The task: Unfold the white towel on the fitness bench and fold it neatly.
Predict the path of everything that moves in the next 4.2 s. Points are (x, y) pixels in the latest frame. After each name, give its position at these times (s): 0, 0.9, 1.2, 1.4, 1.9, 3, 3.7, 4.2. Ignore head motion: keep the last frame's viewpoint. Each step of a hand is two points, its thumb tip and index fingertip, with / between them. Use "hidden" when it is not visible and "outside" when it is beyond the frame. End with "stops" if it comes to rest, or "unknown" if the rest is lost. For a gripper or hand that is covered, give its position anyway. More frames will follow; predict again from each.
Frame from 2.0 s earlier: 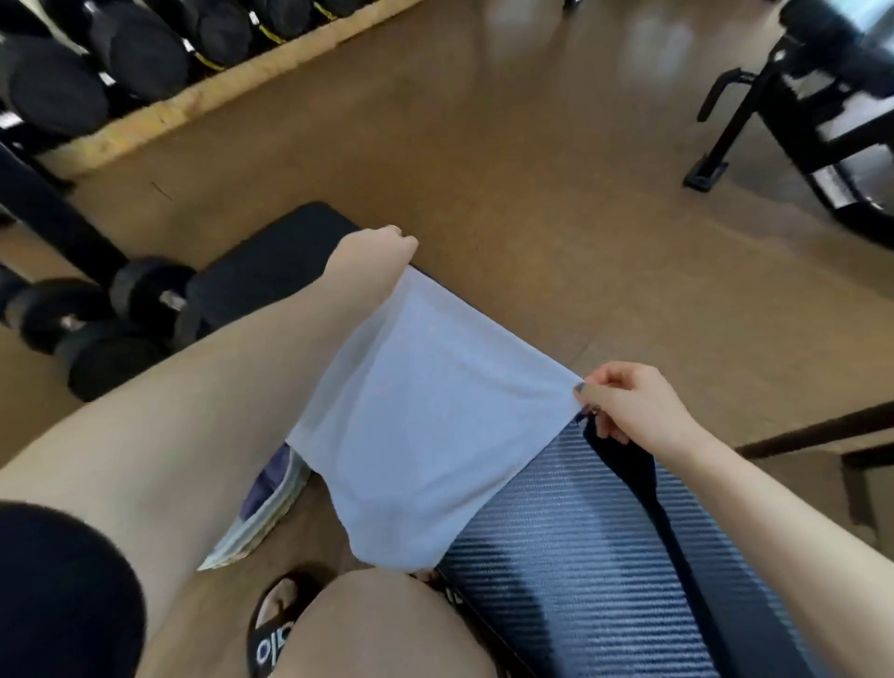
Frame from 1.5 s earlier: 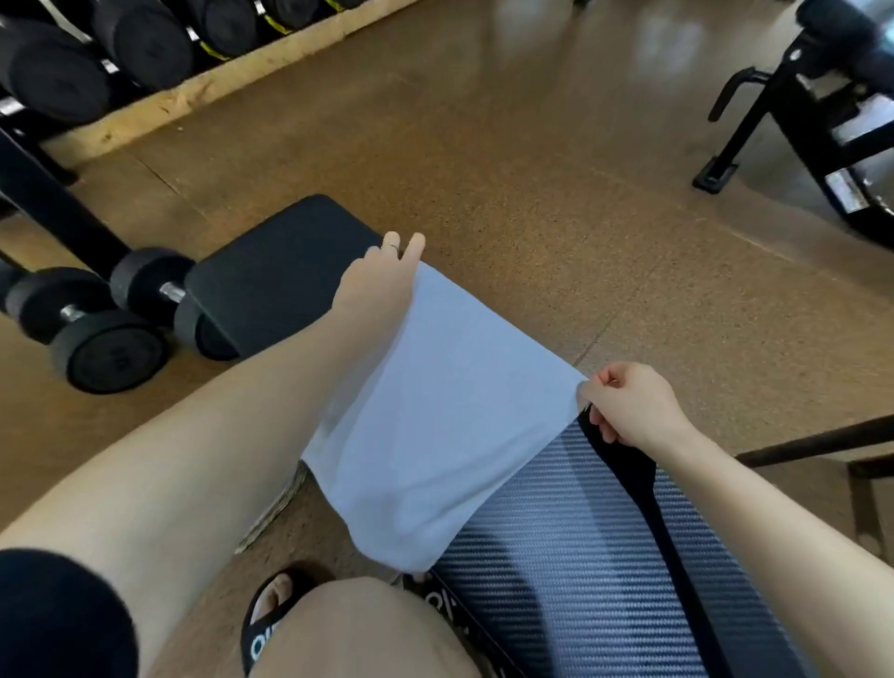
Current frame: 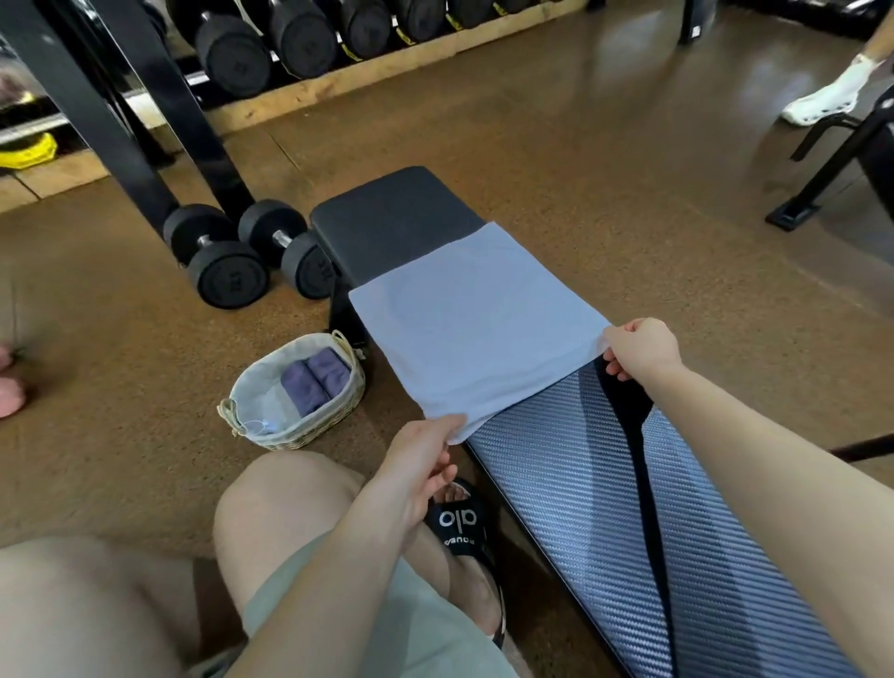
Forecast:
left hand: (459, 420)/(457, 429) (453, 449)/(447, 440) (492, 426)/(485, 387) (488, 433)/(483, 383) (486, 435)/(476, 387) (470, 372)/(455, 326) (450, 442)/(470, 403) (442, 448)/(458, 436)
right hand: (615, 334)/(612, 354) (615, 333)/(626, 327) (535, 365)/(536, 328) (517, 385)/(514, 352) (582, 349)/(589, 324) (479, 247)/(481, 228) (592, 328)/(610, 333) (597, 337)/(621, 330)

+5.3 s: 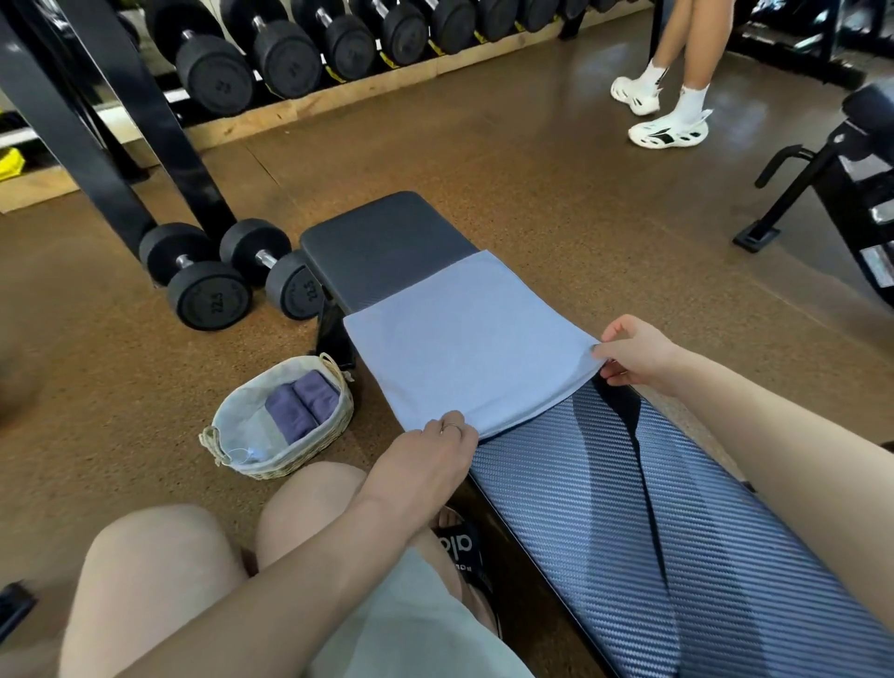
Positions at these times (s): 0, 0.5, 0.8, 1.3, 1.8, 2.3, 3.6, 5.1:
small white square towel: (469, 347) (455, 332) (443, 311) (425, 307) (419, 305) (419, 304) (425, 293) (412, 287)
left hand: (419, 450)/(438, 451) (386, 398)/(423, 373) (348, 325)/(359, 318) (336, 317)/(344, 316) (341, 315)/(343, 317) (343, 311)/(347, 307) (376, 354)/(373, 359) (389, 325)/(388, 338)
right hand: (595, 352)/(605, 342) (579, 329)/(570, 316) (527, 272)/(532, 281) (490, 251)/(497, 264) (493, 248)/(504, 263) (491, 248)/(502, 263) (488, 242)/(496, 231) (473, 340)/(483, 317)

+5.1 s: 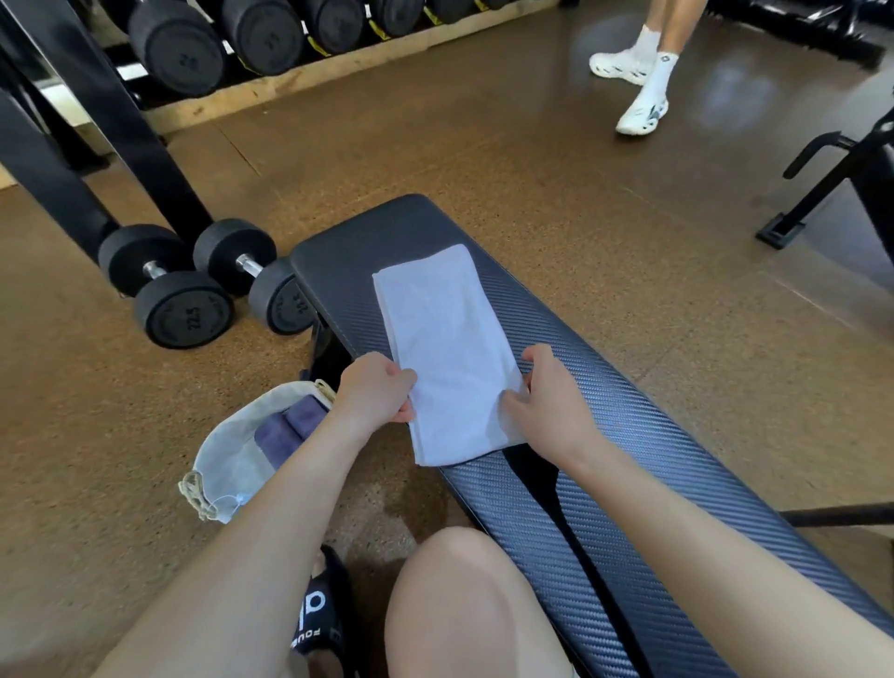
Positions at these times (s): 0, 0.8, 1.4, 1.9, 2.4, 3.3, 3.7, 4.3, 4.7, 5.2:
small white square towel: (447, 352) (427, 342) (427, 342) (427, 342) (427, 342) (448, 370) (449, 366) (443, 337) (438, 325) (436, 323)
left hand: (405, 372)/(404, 390) (429, 358)/(416, 314) (430, 364)/(375, 302) (428, 362)/(376, 296) (426, 362)/(377, 298) (395, 479)/(413, 464) (406, 470)/(434, 449) (414, 382)/(419, 379) (402, 352)/(408, 357) (406, 361)/(398, 353)
right hand: (509, 392)/(520, 361) (445, 352)/(453, 314) (423, 294)/(441, 261) (391, 299)/(386, 269) (470, 290)/(466, 259) (524, 445)/(519, 438) (535, 454)/(517, 430) (516, 375)/(522, 385) (500, 337)/(524, 362) (503, 349)/(506, 335)

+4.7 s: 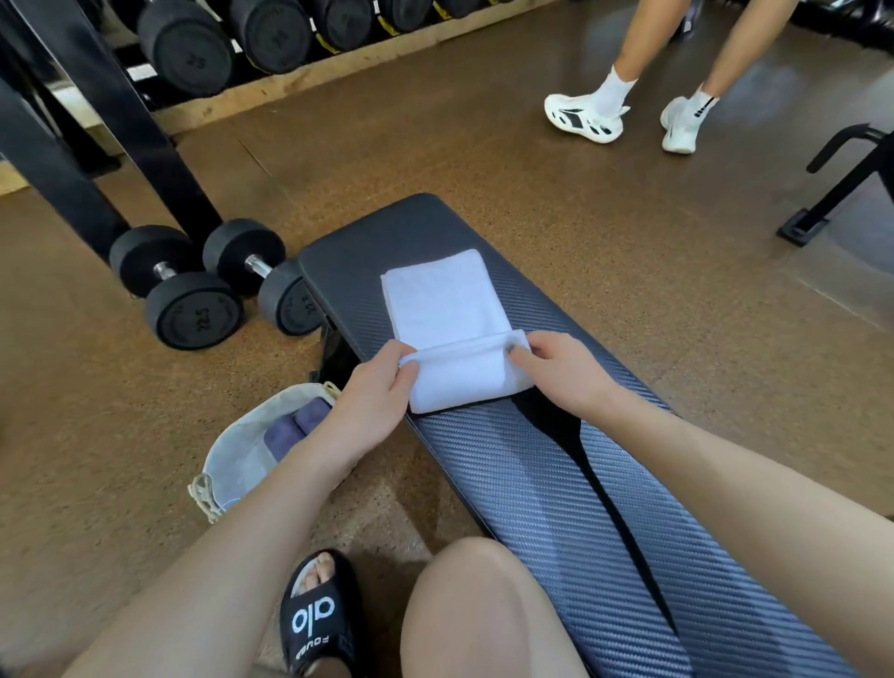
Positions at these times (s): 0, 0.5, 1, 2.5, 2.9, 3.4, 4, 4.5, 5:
small white square towel: (451, 333) (449, 332) (449, 325) (436, 330) (442, 328) (440, 326) (422, 342) (402, 385) (233, 448)
left hand: (413, 358)/(419, 363) (417, 367)/(409, 359) (455, 397)/(460, 354) (409, 339)/(397, 354) (407, 366)/(421, 349) (410, 390)/(422, 362) (378, 340)/(371, 358) (377, 368)/(372, 367) (216, 427)/(217, 395)
right hand: (514, 342)/(539, 368) (517, 354)/(520, 340) (514, 379)/(504, 355) (490, 311)/(516, 340) (489, 318)/(497, 318) (499, 368)/(482, 329) (461, 310)/(486, 331) (434, 359)/(464, 373) (288, 463)/(254, 433)

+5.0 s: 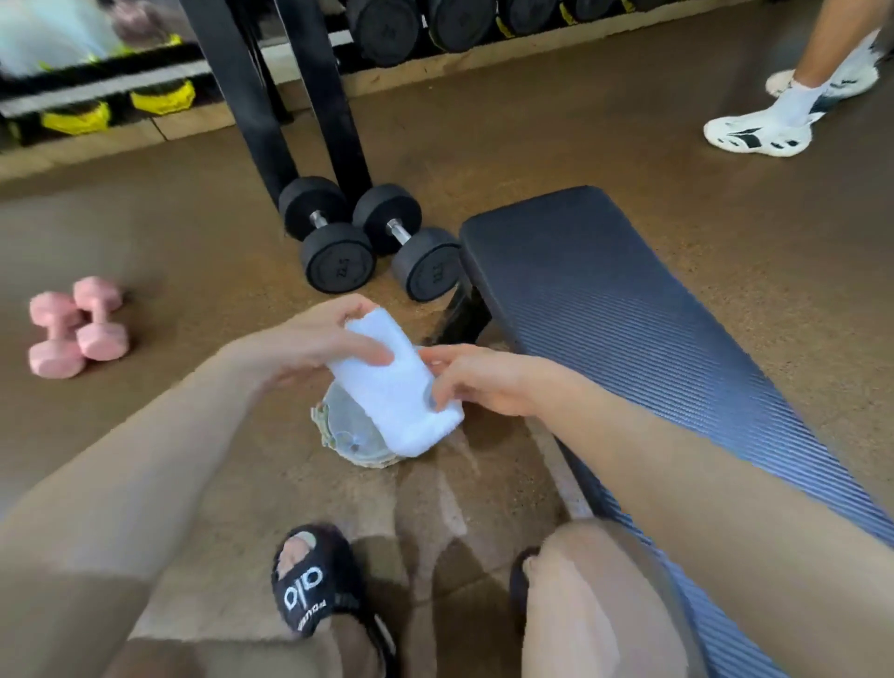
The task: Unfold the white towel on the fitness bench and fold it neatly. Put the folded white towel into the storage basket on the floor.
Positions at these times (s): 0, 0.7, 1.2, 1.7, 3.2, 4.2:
small white square towel: (395, 383) (353, 399) (364, 415) (364, 422) (381, 453) (381, 453)
left hand: (392, 359)/(386, 333) (352, 382)/(355, 365) (362, 397)/(363, 375) (361, 402)/(362, 376) outside outside
right hand: (436, 410)/(401, 376) (373, 418)/(368, 416) (380, 429)/(383, 419) (378, 428)/(379, 419) outside outside

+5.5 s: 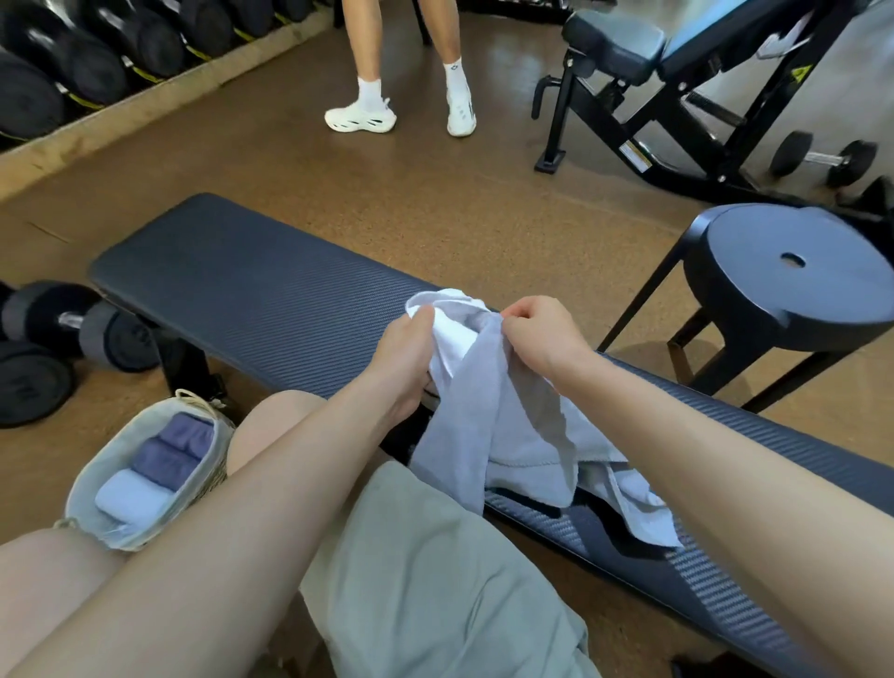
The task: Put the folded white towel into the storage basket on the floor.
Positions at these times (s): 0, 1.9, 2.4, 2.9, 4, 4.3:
long white towel: (510, 398) (297, 301) (283, 287) (270, 273) (341, 295) (307, 300)
left hand: (433, 323)/(457, 317) (285, 245)/(302, 257) unknown
right hand: (519, 330)/(505, 343) (312, 259)/(331, 274) unknown

